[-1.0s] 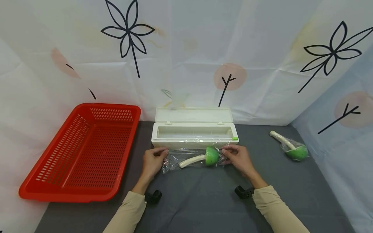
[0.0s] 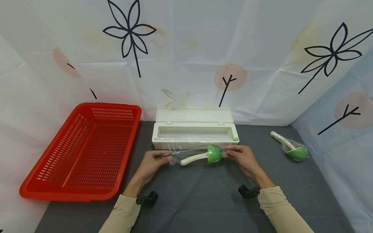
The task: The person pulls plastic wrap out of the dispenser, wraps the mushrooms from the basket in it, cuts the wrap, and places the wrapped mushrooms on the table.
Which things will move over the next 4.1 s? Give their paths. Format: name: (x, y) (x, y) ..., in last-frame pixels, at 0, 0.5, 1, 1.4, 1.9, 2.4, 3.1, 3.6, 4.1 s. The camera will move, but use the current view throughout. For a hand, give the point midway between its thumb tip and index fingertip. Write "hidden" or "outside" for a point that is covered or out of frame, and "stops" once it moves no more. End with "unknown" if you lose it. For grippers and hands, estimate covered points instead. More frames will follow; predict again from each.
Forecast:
toy mushroom with green cap and white stem: (205, 155) (206, 155) (206, 153) (205, 150) (205, 132) (207, 124) (210, 119) (211, 120) (212, 125)
sheet of clear plastic wrap: (196, 155) (197, 153) (198, 152) (197, 148) (197, 131) (199, 124) (200, 119) (202, 119) (203, 124)
left hand: (171, 156) (171, 154) (173, 153) (171, 145) (169, 122) (168, 113) (167, 107) (165, 108) (165, 113)
right hand: (225, 151) (224, 152) (226, 149) (226, 146) (227, 128) (231, 120) (235, 115) (239, 117) (242, 123)

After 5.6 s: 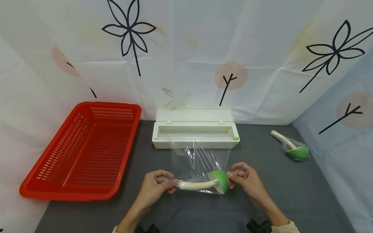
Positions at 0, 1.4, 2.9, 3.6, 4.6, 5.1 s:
toy mushroom with green cap and white stem: (209, 184) (206, 178) (200, 156) (199, 154) (199, 146) (200, 128)
sheet of clear plastic wrap: (200, 168) (197, 163) (194, 155) (194, 153) (194, 146) (195, 131)
left hand: (175, 179) (182, 177) (181, 156) (177, 150) (184, 145) (183, 127)
right hand: (228, 173) (222, 172) (212, 155) (208, 147) (208, 142) (208, 128)

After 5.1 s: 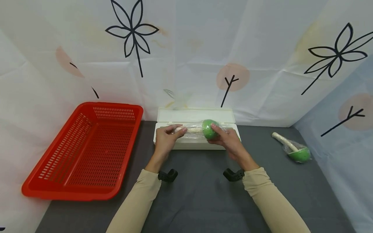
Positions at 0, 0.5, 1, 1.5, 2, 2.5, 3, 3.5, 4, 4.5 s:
toy mushroom with green cap and white stem: (202, 129) (203, 119) (204, 117) (206, 132) (206, 164) (200, 159) (199, 154) stops
sheet of clear plastic wrap: (196, 132) (198, 123) (199, 121) (201, 132) (199, 160) (196, 157) stops
left hand: (184, 128) (184, 118) (183, 115) (185, 128) (182, 159) (181, 161) (180, 158) (172, 155) (159, 136) (161, 137)
right hand: (210, 129) (214, 119) (215, 117) (218, 131) (218, 163) (212, 161) (209, 159) (231, 135) (229, 138) (232, 141)

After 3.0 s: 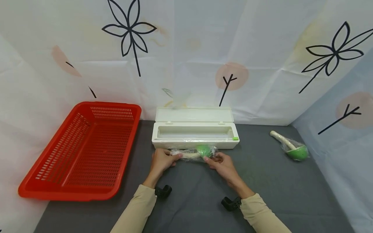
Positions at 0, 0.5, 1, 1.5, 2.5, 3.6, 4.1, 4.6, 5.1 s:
small green sliding cutter: (236, 138) (236, 138) (235, 138) (235, 138) (224, 138) (222, 139) (219, 139) stops
left hand: (179, 158) (170, 154) (157, 136) stops
right hand: (208, 158) (229, 134) (228, 137) (230, 140) (224, 140) (225, 140) (223, 140) (224, 138) (221, 141)

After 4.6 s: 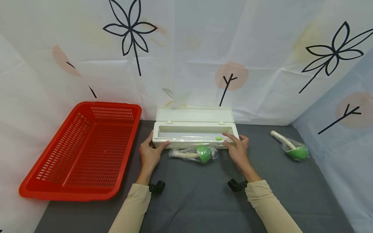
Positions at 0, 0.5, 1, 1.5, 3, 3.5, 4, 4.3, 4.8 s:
small green sliding cutter: (219, 138) (219, 138) (219, 138) (219, 138) (215, 138) (213, 138) (202, 138) (198, 138) (186, 137)
left hand: (159, 136) (159, 136) (161, 135) (162, 135) (215, 139) (213, 139) (202, 139) (198, 139) (184, 139)

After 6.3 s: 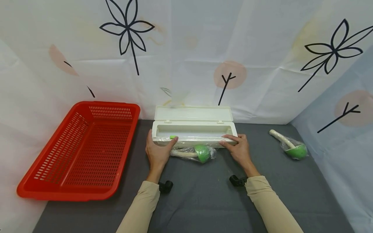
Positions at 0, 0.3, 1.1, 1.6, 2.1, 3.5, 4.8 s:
toy mushroom with green cap and white stem: (196, 154) (196, 154) (196, 154) (194, 160) (195, 160) (198, 157) (205, 157)
sheet of clear plastic wrap: (192, 153) (192, 153) (192, 153) (191, 156) (192, 156) (195, 157) (201, 156)
small green sliding cutter: (173, 137) (161, 137) (155, 137) stops
left hand: (163, 133) (157, 132) (152, 144) (173, 157) (175, 155) (195, 158) (198, 159)
right hand: (222, 140) (222, 140) (224, 137) (230, 149) (207, 159) (204, 150) (205, 149)

